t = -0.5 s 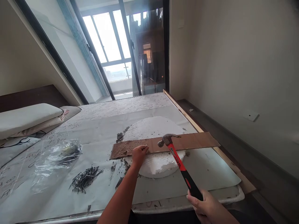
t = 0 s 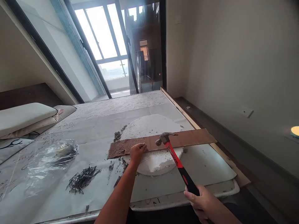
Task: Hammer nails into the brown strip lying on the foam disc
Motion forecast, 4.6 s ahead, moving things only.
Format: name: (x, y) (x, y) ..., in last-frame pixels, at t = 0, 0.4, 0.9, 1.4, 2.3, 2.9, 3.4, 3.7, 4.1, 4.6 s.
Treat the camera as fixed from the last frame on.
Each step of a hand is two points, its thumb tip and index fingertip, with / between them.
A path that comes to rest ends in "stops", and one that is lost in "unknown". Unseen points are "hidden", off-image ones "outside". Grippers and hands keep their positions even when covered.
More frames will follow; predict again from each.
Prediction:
red and black claw hammer: (179, 165) (179, 166) (176, 168) (168, 157) (164, 162) (170, 171) (173, 172) (173, 171) (174, 170) (176, 166)
left hand: (146, 145)/(148, 148) (147, 145)/(147, 147) (147, 147)/(148, 150) (146, 149)/(147, 151) (129, 146)/(133, 145) (108, 172)/(110, 174) (119, 187)/(120, 186) (118, 186)/(121, 184) (118, 181)/(120, 180) (141, 156)/(142, 159)
right hand: (182, 189)/(187, 195) (182, 190)/(187, 195) (180, 194)/(186, 198) (174, 182)/(181, 181) (171, 184)/(178, 183) (174, 197)/(180, 198) (177, 199)/(183, 200) (175, 199)/(183, 199) (177, 197)/(183, 197) (177, 192)/(183, 192)

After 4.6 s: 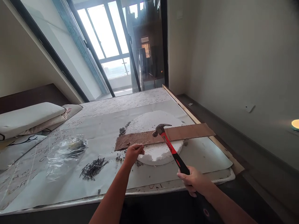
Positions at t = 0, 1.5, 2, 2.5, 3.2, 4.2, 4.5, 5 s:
red and black claw hammer: (175, 154) (175, 153) (171, 145) (168, 147) (170, 146) (175, 163) (177, 163) (179, 161)
small metal nail: (143, 147) (151, 138) (150, 140) (150, 140) (149, 140) hidden hidden hidden
left hand: (144, 146)/(145, 149) (152, 138)/(153, 141) (151, 141)/(152, 143) (151, 142)/(152, 145) (148, 141)/(150, 139) (125, 176)/(125, 178) (124, 176)/(127, 175) (143, 146)/(146, 147)
right hand: (175, 174)/(181, 175) (177, 172)/(184, 175) (176, 165)/(183, 165) (172, 166)/(181, 165) (172, 166)/(180, 167) (177, 184)/(182, 189) (179, 185)/(185, 190) (180, 182)/(187, 187)

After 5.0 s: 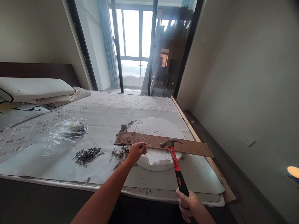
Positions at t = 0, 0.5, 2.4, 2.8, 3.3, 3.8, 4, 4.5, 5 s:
red and black claw hammer: (178, 170) (183, 169) (172, 155) (170, 158) (174, 154) (172, 158) (171, 159) (177, 167) (176, 167)
small metal nail: (146, 146) (154, 141) (153, 144) (153, 144) (153, 144) hidden hidden hidden hidden
left hand: (146, 146)/(147, 148) (154, 141)/(155, 143) (154, 145)/(155, 146) (154, 145)/(154, 146) (153, 147)/(154, 148) (145, 140)/(148, 139) (141, 141)/(144, 141) (120, 166)/(121, 167) (119, 166)/(120, 166)
right hand: (176, 189)/(180, 197) (182, 187)/(184, 196) (173, 172)/(180, 177) (174, 173)/(181, 178) (175, 174)/(181, 179) unknown

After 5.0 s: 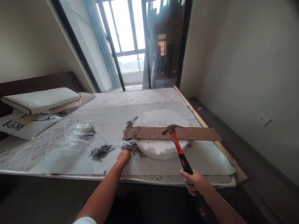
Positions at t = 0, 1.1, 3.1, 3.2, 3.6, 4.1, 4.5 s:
red and black claw hammer: (180, 153) (188, 147) (181, 138) (179, 140) (177, 143) (176, 147) (178, 142)
left hand: (129, 158)/(130, 158) (161, 130)/(161, 133) (160, 136)/(161, 138) (160, 136)/(161, 138) (160, 136)/(161, 138) (157, 135)/(158, 135) (148, 132)/(150, 132)
right hand: (180, 170)/(183, 174) (187, 162)/(190, 169) (180, 155)/(188, 160) (180, 156)/(188, 161) (179, 158)/(187, 164) (179, 160)/(186, 164) (178, 156)/(186, 162)

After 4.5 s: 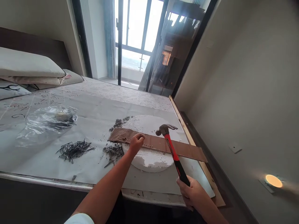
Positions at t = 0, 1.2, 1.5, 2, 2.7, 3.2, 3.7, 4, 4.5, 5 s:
red and black claw hammer: (176, 159) (179, 168) (180, 167) (179, 168) (183, 166) (182, 166) (183, 166) (183, 166) (181, 167) (182, 163)
small metal nail: hidden hidden hidden (143, 157) (155, 135) (157, 139) (157, 140) (157, 140) (157, 141) (156, 143)
right hand: (175, 176)/(181, 184) (176, 189)/(178, 192) (176, 188)/(179, 191) (176, 189)/(179, 192) (181, 186)/(184, 190) (180, 188)/(184, 191) (181, 187)/(185, 191) (180, 187)/(185, 190) (179, 187)/(183, 192) (183, 182)/(187, 188)

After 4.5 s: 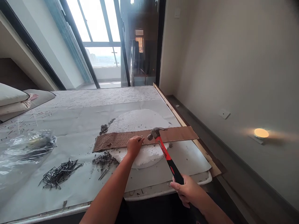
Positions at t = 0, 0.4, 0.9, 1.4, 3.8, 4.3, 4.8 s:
red and black claw hammer: (169, 159) (166, 156) (166, 146) (164, 153) (150, 164) (161, 161) (162, 161)
left hand: (144, 138)/(143, 143) (143, 141)/(143, 145) (142, 142)/(142, 145) (140, 143)/(142, 144) (100, 184)/(101, 182) (101, 181)/(103, 180) (103, 181)/(106, 177)
right hand: (169, 182)/(175, 184) (169, 178)/(176, 181) (168, 169)/(174, 170) (168, 175)/(173, 177) (155, 185)/(162, 183) (161, 182)/(170, 183) (164, 184)/(171, 185)

